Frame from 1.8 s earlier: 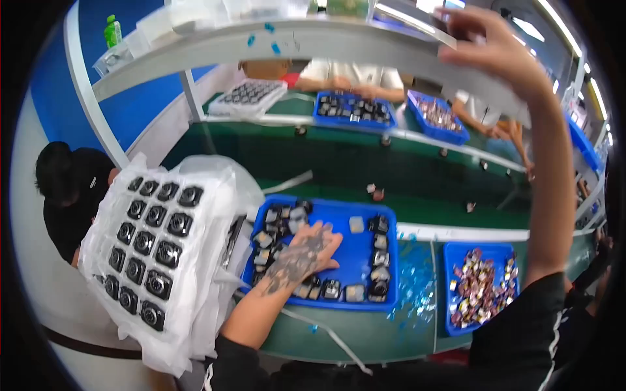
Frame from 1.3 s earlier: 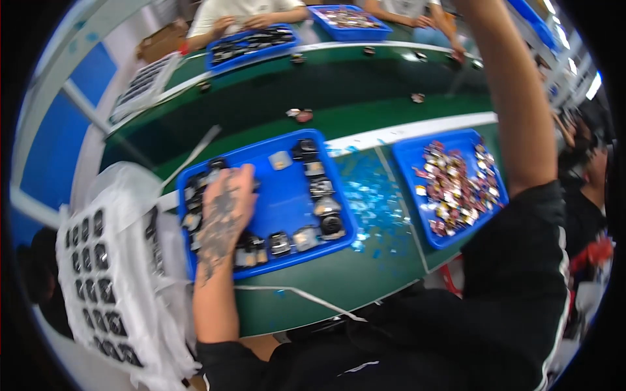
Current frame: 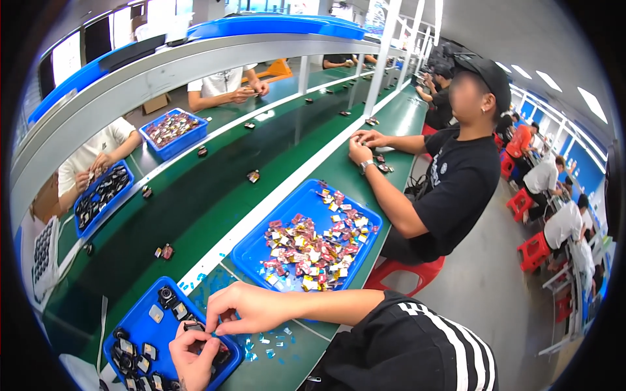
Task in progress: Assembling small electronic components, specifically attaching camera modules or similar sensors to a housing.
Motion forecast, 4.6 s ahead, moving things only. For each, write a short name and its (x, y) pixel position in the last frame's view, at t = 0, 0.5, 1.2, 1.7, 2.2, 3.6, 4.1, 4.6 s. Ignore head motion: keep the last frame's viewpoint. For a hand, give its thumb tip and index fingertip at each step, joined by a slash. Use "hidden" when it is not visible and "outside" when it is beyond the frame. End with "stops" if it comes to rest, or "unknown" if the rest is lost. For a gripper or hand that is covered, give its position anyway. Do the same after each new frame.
black watch housing: (196, 337) (211, 328) (215, 336) (205, 328) (206, 324) (209, 319) (201, 316) (206, 323)
red circuit board with battery: hidden (232, 318) (234, 333) (230, 338) (220, 328) (215, 331) (211, 332) (219, 330)
left hand: (214, 339)/(213, 335) (231, 332)/(226, 328) (227, 334)/(228, 322) (205, 329)/(200, 316) (214, 334)/(193, 310) (214, 334)/(207, 309) (200, 330)/(194, 305) (210, 342)/(211, 325)
right hand: (222, 334)/(216, 331) (228, 322)/(224, 317) (235, 317)/(233, 316) (238, 333)/(227, 325) (225, 331)/(217, 325) (220, 325)/(219, 321) (220, 338)/(205, 325) (226, 325)/(218, 314)

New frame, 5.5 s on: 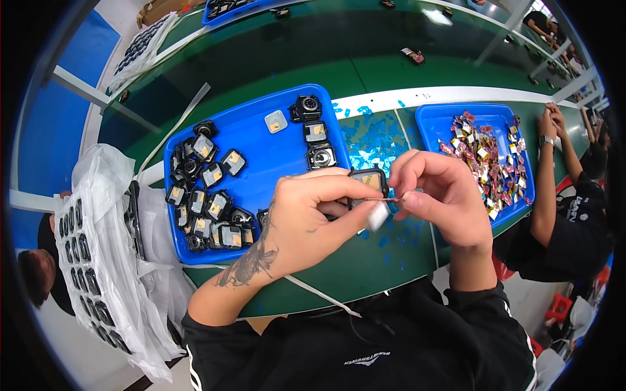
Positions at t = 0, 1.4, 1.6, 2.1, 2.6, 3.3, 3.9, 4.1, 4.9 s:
black watch housing: (368, 184) (331, 175) (348, 109) (387, 63) stops
red circuit board with battery: (383, 203) (316, 186) (350, 125) (382, 59) stops
black watch housing: (233, 162) (233, 162) (233, 162) (270, 144) (303, 132) (365, 172) (361, 178) (363, 183) (346, 151)
red circuit board with battery: hidden hidden hidden hidden (455, 159) (399, 204) (396, 204) (391, 205) (369, 177)
left hand: (365, 210)/(374, 193) (366, 188)/(361, 139) (312, 163)/(304, 130) (268, 144)/(261, 136) (301, 132)/(303, 110) (384, 228)/(397, 192) (382, 215)/(386, 202) (372, 205)/(382, 191) (348, 167)/(351, 120)
right hand: (401, 198)/(404, 192) (384, 176)/(384, 140) (382, 116)/(377, 85) (395, 60)/(402, 52) (456, 176)/(463, 165) (417, 203)/(414, 195) (404, 202)/(401, 194) (399, 203)/(398, 203) (391, 176)/(383, 158)

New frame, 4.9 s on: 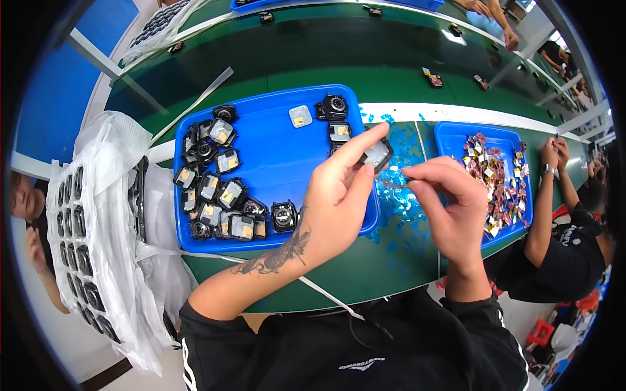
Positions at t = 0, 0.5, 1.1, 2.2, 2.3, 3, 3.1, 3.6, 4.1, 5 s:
black watch housing: (377, 154) (398, 161) (402, 166) (403, 176) (404, 176) (408, 180) (408, 179) (407, 124) (425, 77) (425, 77)
red circuit board with battery: (393, 183) (394, 181) (395, 189) (424, 195) (423, 196) (404, 191) (402, 192) (406, 134) (414, 72) (414, 72)
black watch housing: (221, 131) (221, 131) (221, 131) (221, 131) (221, 131) (221, 131) (221, 131) (221, 131) (260, 135) (374, 156)
left hand: (375, 170)/(383, 126) (385, 187)/(393, 142) (385, 190)/(393, 149) (386, 200)/(401, 184) (385, 201)/(396, 185) (397, 203)/(406, 166) (398, 200)/(407, 162) (298, 154)/(314, 126) (242, 156)/(227, 142) (388, 197)/(397, 171)
right hand: (413, 184)/(409, 166) (398, 179)/(400, 169) (396, 178)/(413, 171) (423, 191)/(419, 184) (423, 190)/(420, 187) (408, 191)/(427, 171) (403, 193)/(424, 173) (421, 134)/(427, 106) (403, 72)/(416, 69) (458, 177)/(463, 168)

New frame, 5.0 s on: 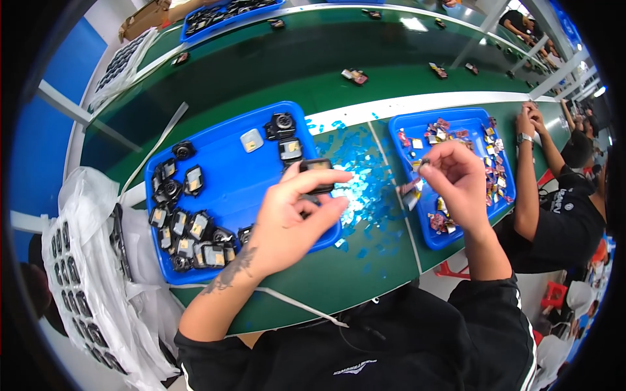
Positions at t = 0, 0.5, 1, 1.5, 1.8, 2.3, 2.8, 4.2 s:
black watch housing: (315, 170) (326, 184) (338, 190) (333, 183) (336, 175) (341, 176) (346, 179) (364, 199)
red circuit board with battery: (412, 186) (369, 204) (373, 208) (366, 191) (345, 199) (343, 201) (351, 208) (381, 215)
left hand: (344, 206)/(350, 178) (359, 220)/(358, 207) (355, 221)/(358, 207) (351, 210)/(357, 191) (341, 195)/(341, 149) (342, 199)/(343, 157) (344, 205)/(344, 163) (358, 217)/(372, 203)
right hand: (422, 171)/(426, 161) (373, 200)/(371, 197) (369, 205)/(369, 209) (369, 192)/(368, 182) (356, 185)/(354, 176) (357, 186)/(353, 178) (358, 193)/(356, 186) (385, 214)/(391, 209)

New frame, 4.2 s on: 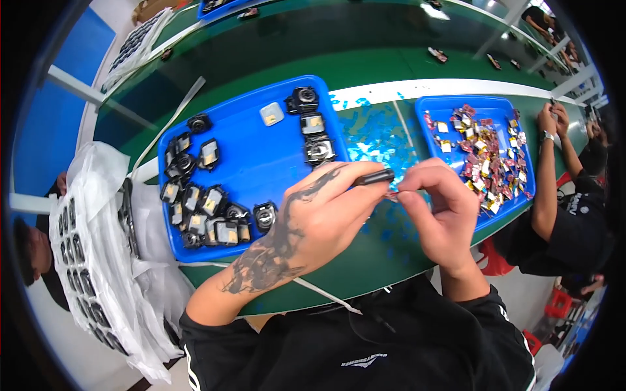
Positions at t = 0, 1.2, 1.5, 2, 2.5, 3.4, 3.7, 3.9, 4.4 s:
black watch housing: (374, 178) (357, 168) (362, 171) (359, 174) (355, 171) (278, 156) (337, 53) (366, 53) (366, 53)
red circuit board with battery: (391, 196) (361, 190) (368, 194) (374, 191) (372, 185) (293, 175) (344, 59) (372, 56) (372, 56)
left hand: (367, 198)/(381, 184) (362, 199)/(372, 160) (365, 198)/(373, 159) (366, 198)/(365, 144) (365, 194)/(365, 143) (307, 156)/(305, 122) (209, 156)/(200, 142) (208, 142)/(198, 134) (321, 167)/(318, 142)
right hand: (395, 196)/(401, 190) (374, 180)/(392, 160) (377, 181)/(394, 159) (384, 186)/(393, 172) (388, 179)/(399, 168) (377, 136)/(374, 105) (352, 63)/(361, 53) (366, 48)/(377, 40) (351, 164)/(351, 157)

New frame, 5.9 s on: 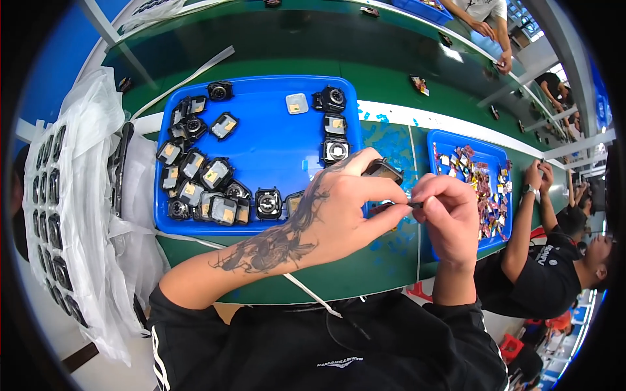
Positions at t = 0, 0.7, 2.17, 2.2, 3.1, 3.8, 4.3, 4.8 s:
black watch housing: (384, 173) (400, 218) (392, 164) (392, 164) (404, 177) (390, 179) (385, 194) (385, 193)
red circuit board with battery: (406, 203) (411, 222) (390, 187) (390, 188) (394, 208) (404, 214) (407, 219) (400, 217)
left hand: (396, 211)/(398, 199) (373, 226)/(389, 217) (383, 185)/(389, 138) (383, 185)/(389, 138) (389, 194)/(401, 144) (371, 199)/(402, 184) (380, 219)/(390, 208) (381, 215)/(391, 204)
right hand: (427, 200)/(419, 196) (406, 232)/(410, 222) (399, 181)/(401, 171) (399, 180)/(401, 170) (392, 197)/(421, 178) (420, 229)/(436, 205) (412, 213)/(417, 213) (403, 232)/(428, 196)

